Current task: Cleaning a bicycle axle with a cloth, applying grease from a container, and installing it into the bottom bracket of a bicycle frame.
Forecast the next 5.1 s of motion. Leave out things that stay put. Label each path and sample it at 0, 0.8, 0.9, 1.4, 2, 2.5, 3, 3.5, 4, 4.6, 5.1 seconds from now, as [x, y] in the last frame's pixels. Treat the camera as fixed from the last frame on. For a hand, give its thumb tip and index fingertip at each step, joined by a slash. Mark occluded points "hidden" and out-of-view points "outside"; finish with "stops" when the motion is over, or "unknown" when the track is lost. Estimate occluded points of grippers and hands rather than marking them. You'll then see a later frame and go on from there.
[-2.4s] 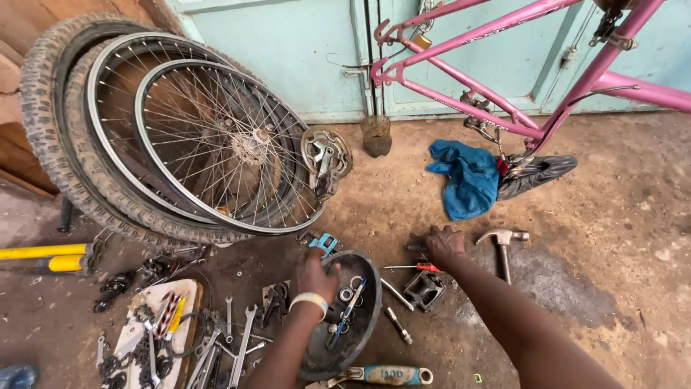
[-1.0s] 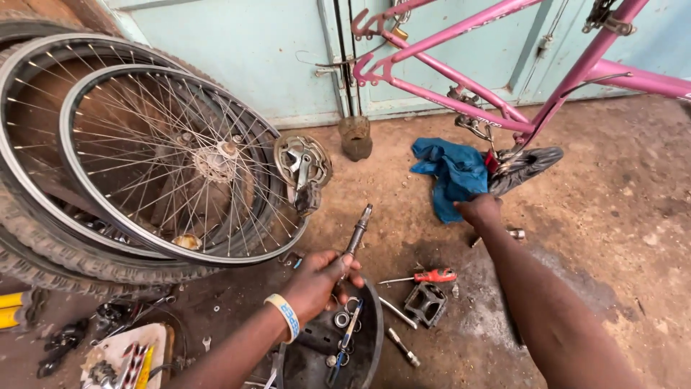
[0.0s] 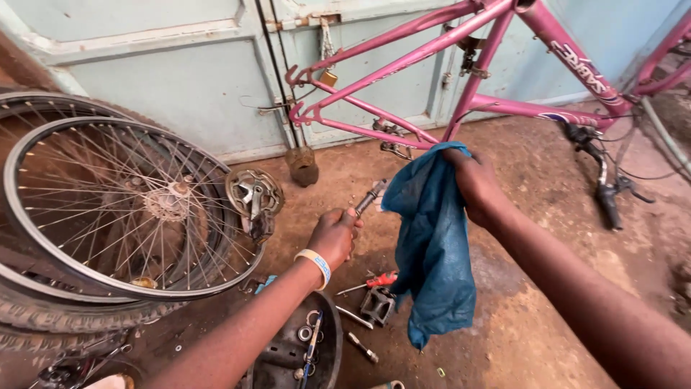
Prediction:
metal bottom bracket axle: [360, 207] [394, 246] [394, 248] [400, 251] [405, 252] [398, 220] [406, 230] [406, 225] [421, 227] [403, 243] [413, 238]
blue cloth: [434, 243] [410, 249] [404, 275] [417, 296] [419, 246] [412, 278] [415, 262] [416, 251] [376, 270] [401, 284] [402, 296]
left hand: [348, 211]/[360, 228] [371, 258]/[376, 254] [368, 259]/[373, 257] [387, 253]/[383, 256] [396, 250]/[402, 267] [379, 231]/[391, 254] [387, 241]/[401, 264] [389, 238]/[406, 259] [410, 272]/[414, 278] [385, 238]/[381, 242] [381, 243]/[370, 262]
right hand: [439, 150]/[440, 157] [409, 241]/[403, 240] [409, 244]/[416, 253] [422, 224]/[424, 244] [430, 211]/[413, 214] [450, 208]/[418, 205] [423, 215]/[403, 210] [463, 201]/[419, 201] [432, 221]/[408, 241] [407, 230]/[396, 234] [441, 210]/[429, 216]

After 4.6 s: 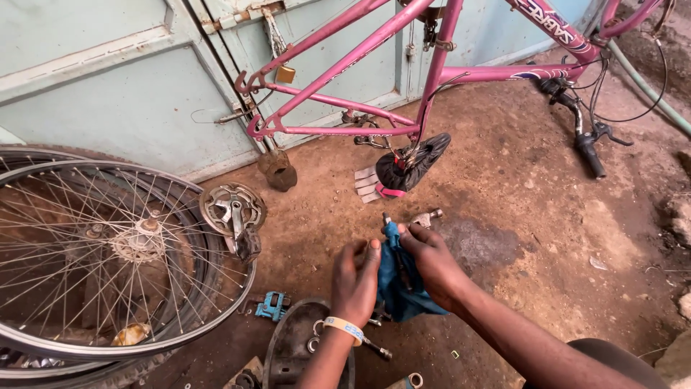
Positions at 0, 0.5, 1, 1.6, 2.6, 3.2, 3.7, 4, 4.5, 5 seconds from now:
metal bottom bracket axle: [393, 243] [403, 236] [393, 231] [423, 222] [400, 242] [422, 222] [415, 239] [422, 228] [433, 220] [361, 243]
blue cloth: [399, 279] [402, 291] [378, 281] [395, 260] [404, 312] [353, 246] [437, 327] [407, 251] [398, 303] [380, 280]
left hand: [374, 244]/[371, 245] [371, 246]/[363, 268] [377, 249]/[382, 263] [407, 271]/[395, 267] [384, 244]/[403, 249] [372, 252]/[355, 233] [407, 260]/[414, 282] [407, 258]/[400, 272] [419, 276]/[392, 237] [365, 249]/[384, 243]
right hand: [396, 229]/[384, 234] [426, 202]/[415, 210] [386, 236]/[395, 250] [432, 200]/[426, 216] [408, 214]/[408, 227] [452, 195]/[440, 199] [418, 211]/[411, 224] [434, 200]/[423, 214] [461, 199]/[449, 202] [396, 270]/[396, 232]

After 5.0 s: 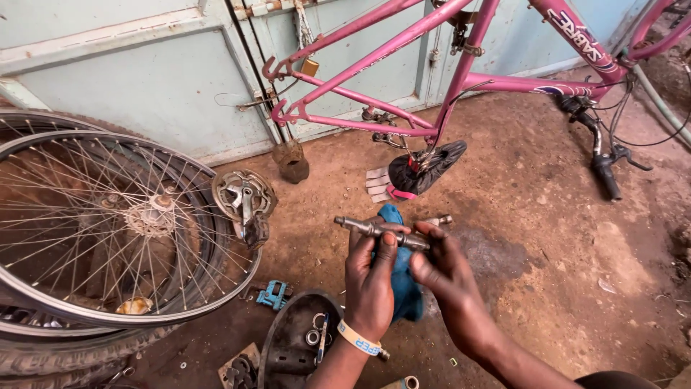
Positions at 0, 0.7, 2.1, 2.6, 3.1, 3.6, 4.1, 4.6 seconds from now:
metal bottom bracket axle: [382, 232] [364, 227] hidden [377, 230] [380, 223] [369, 229] [385, 234] [402, 254]
blue cloth: [399, 270] [441, 276] [427, 250] [451, 256] [444, 254] [400, 257] [453, 263] [439, 264]
left hand: [388, 237]/[406, 234] [374, 231]/[387, 236] [397, 265]/[396, 261] [379, 241]/[390, 256] [383, 235]/[395, 248] [370, 229]/[390, 242] [387, 242]/[398, 262] [403, 267]/[409, 294]
right hand: [416, 261]/[416, 226] [442, 246]/[439, 235] [429, 246]/[416, 223] [471, 200]/[467, 200] [488, 201]/[476, 204] [402, 263]/[400, 212] [455, 220]/[467, 205] [449, 248]/[438, 225]

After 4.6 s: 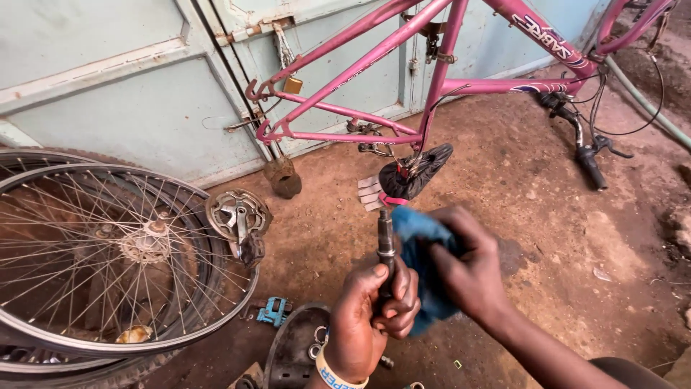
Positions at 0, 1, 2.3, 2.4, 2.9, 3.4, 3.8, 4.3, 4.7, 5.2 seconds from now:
metal bottom bracket axle: [385, 257] hidden [375, 270] [379, 274] [389, 276] [354, 251] [366, 253] [365, 255] [358, 250] [367, 257]
blue cloth: [426, 265] [418, 270] [433, 308] [436, 303] [432, 315] [413, 325] [419, 316] [412, 304] [418, 325] [403, 296]
left hand: [387, 270]/[395, 296] [402, 274]/[405, 283] [367, 281]/[389, 313] [374, 282]/[394, 316] [385, 274]/[408, 297] [352, 257]/[376, 243] [355, 252]/[379, 244] [376, 262]/[389, 264] [350, 252]/[370, 242] [365, 253]/[379, 251]
right hand: [435, 249]/[422, 228] [420, 255]/[403, 240] [413, 260]/[413, 258] [428, 255]/[427, 244] [409, 260]/[412, 261] [396, 272]/[384, 266] [426, 245]/[410, 254] [394, 286]/[396, 283] [418, 255]/[417, 251] [406, 287]/[415, 274]

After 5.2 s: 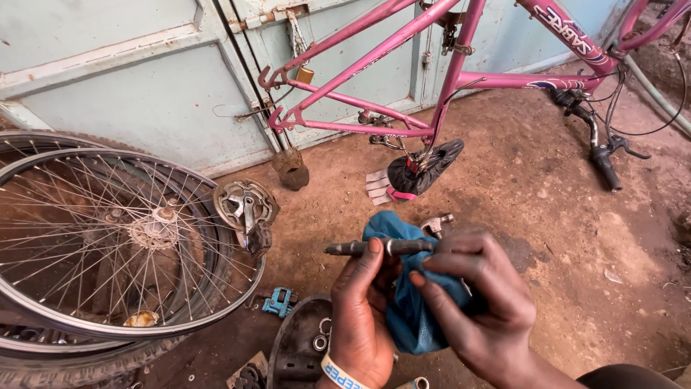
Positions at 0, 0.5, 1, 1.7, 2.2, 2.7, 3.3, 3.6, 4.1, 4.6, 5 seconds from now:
metal bottom bracket axle: [378, 247] [398, 260] [407, 271] [412, 274] [416, 273] [415, 274] [416, 274] [412, 269] [406, 265] [399, 260] [391, 269]
blue cloth: [416, 286] [444, 319] [449, 314] [449, 309] [443, 299] [448, 311] [450, 311] [447, 307] [447, 304] [442, 302] [457, 275]
left hand: [375, 244]/[389, 242] [393, 262]/[410, 249] [410, 277]/[418, 259] [427, 291]/[411, 240] [419, 286]/[402, 239] [405, 274]/[407, 257] [406, 273]/[405, 265] [418, 276]/[400, 264] [408, 268]/[396, 258] [390, 258]/[388, 256] [395, 251]/[394, 261]
right hand: [419, 277]/[428, 265] [431, 282]/[439, 259] [453, 289]/[460, 259] [464, 286]/[472, 267] [465, 279]/[474, 258] [451, 292]/[466, 262] [449, 292]/[469, 265] [450, 280]/[466, 255] [440, 272]/[455, 250] [442, 266]/[451, 238] [464, 222]/[468, 207]

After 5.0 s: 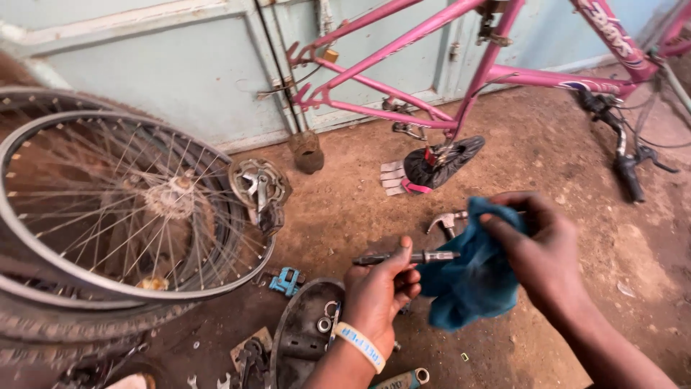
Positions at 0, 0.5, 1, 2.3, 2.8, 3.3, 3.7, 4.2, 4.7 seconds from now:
metal bottom bracket axle: [406, 258] [390, 248] [353, 227] [315, 237] [337, 250] [240, 263] [277, 287] hidden hidden
blue cloth: [475, 270] [427, 240] [378, 292] [389, 239] [318, 251] [240, 198] [72, 196] stops
left hand: [412, 241]/[409, 251] [393, 227]/[392, 245] [348, 206]/[355, 222] [338, 221]/[334, 231] [352, 216]/[352, 226] [266, 245]/[255, 245] [278, 292]/[290, 277] unknown
right hand: [485, 219]/[491, 204] [483, 210]/[496, 208] [407, 233]/[420, 236] [443, 184]/[436, 179] [388, 248]/[374, 245] [272, 186]/[278, 184] [287, 247]/[280, 250] unknown

